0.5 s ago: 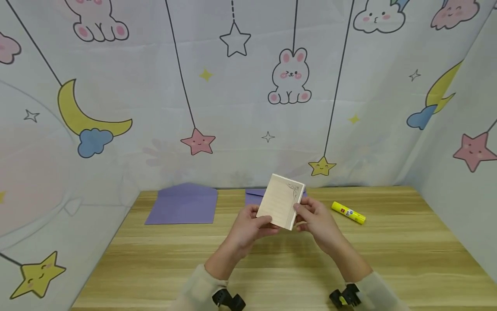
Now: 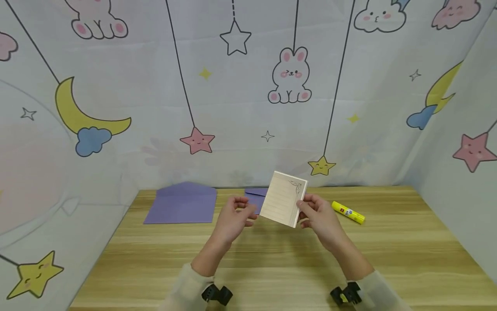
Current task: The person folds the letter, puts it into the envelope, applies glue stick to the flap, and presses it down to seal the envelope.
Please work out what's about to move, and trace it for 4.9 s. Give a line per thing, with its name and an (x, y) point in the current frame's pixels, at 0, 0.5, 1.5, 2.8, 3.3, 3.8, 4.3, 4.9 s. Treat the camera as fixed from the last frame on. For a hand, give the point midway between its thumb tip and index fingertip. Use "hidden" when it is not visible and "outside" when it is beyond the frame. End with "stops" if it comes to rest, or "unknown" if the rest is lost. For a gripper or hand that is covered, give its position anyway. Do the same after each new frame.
purple envelope: (182, 206) (182, 206) (186, 205) (225, 242) (226, 244) (224, 244) (224, 231) (232, 206)
left hand: (247, 202) (209, 197) (169, 210) (205, 235) (197, 237) (194, 236) (196, 215) (198, 189)

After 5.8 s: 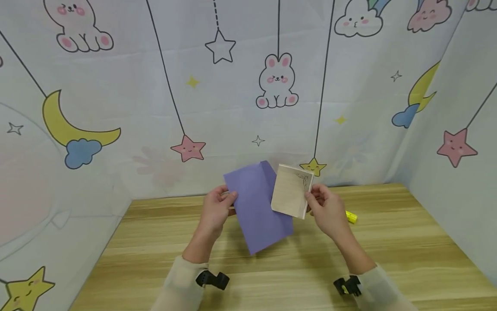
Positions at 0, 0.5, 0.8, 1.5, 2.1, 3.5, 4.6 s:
folded beige letter: (292, 191) (285, 209) (283, 207) (283, 213) (288, 206) hidden hidden
purple envelope: (258, 207) (260, 213) (263, 213) (265, 218) (270, 206) (277, 209) (274, 213)
left hand: (234, 189) (237, 193) (239, 193) (242, 194) (245, 195) (249, 199) (252, 207)
right hand: (300, 193) (290, 205) (287, 203) (283, 209) (288, 202) (283, 205) (282, 205)

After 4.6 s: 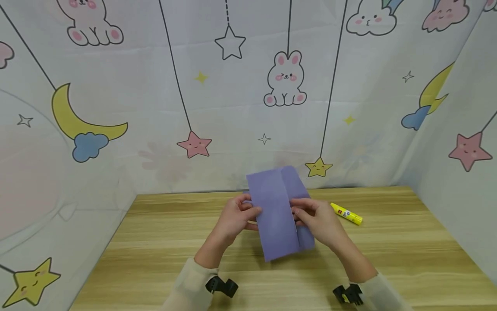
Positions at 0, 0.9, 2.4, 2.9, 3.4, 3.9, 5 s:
purple envelope: (279, 213) (263, 190) (274, 229) (276, 242) stops
yellow glue stick: (347, 214) (347, 214) (347, 214) (347, 214) (347, 214) (347, 214) (335, 208)
left hand: (256, 205) (244, 195) (234, 227) (236, 240) (237, 242) (236, 223) (245, 207)
right hand: (287, 205) (297, 198) (303, 227) (304, 236) (304, 240) (307, 232) (328, 205)

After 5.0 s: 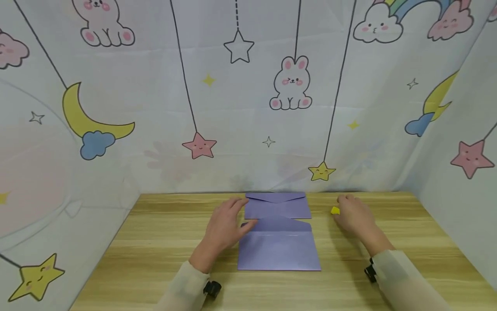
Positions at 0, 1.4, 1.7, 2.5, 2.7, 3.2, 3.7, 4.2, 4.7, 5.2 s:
yellow glue stick: (338, 212) (298, 214) (282, 218) (272, 223) (272, 223) (272, 223) (271, 224) stops
left hand: (248, 209) (255, 211) (264, 217) (267, 225) stops
right hand: (331, 209) (295, 203) (282, 211) (275, 218) (277, 216) (276, 220) (277, 218) (277, 220) (278, 222) (281, 220)

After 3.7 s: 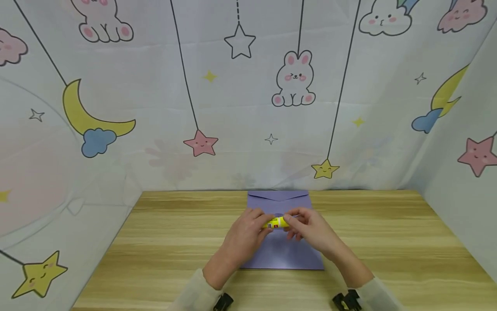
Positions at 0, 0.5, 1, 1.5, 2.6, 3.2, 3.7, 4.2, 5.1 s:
yellow glue stick: (273, 223) (273, 223) (273, 224) (270, 222) (263, 218) (262, 218) (262, 217) (260, 214) (264, 214)
yellow glue stick cap: hidden hidden hidden (289, 219) (345, 207) (361, 213) stops
left hand: (269, 223) (268, 222) (268, 224) (266, 222) (261, 217) (259, 216) (258, 214) stops
right hand: (279, 216) (279, 218) (280, 220) (283, 219) (335, 206) (354, 212) (349, 206) (307, 204) (271, 222)

